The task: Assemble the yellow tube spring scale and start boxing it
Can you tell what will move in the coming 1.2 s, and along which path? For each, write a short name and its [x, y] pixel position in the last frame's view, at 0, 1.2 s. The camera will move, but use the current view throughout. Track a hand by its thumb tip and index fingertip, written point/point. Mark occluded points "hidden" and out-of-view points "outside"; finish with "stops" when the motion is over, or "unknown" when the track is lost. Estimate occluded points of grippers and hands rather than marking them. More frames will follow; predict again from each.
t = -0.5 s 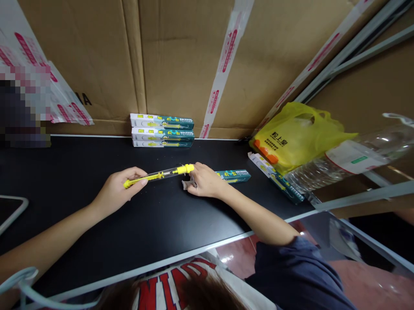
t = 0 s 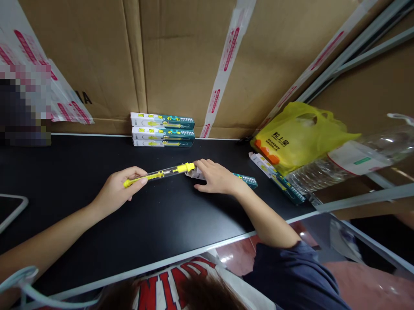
right hand: [196, 185]/[194, 170] [184, 181]/[193, 170]

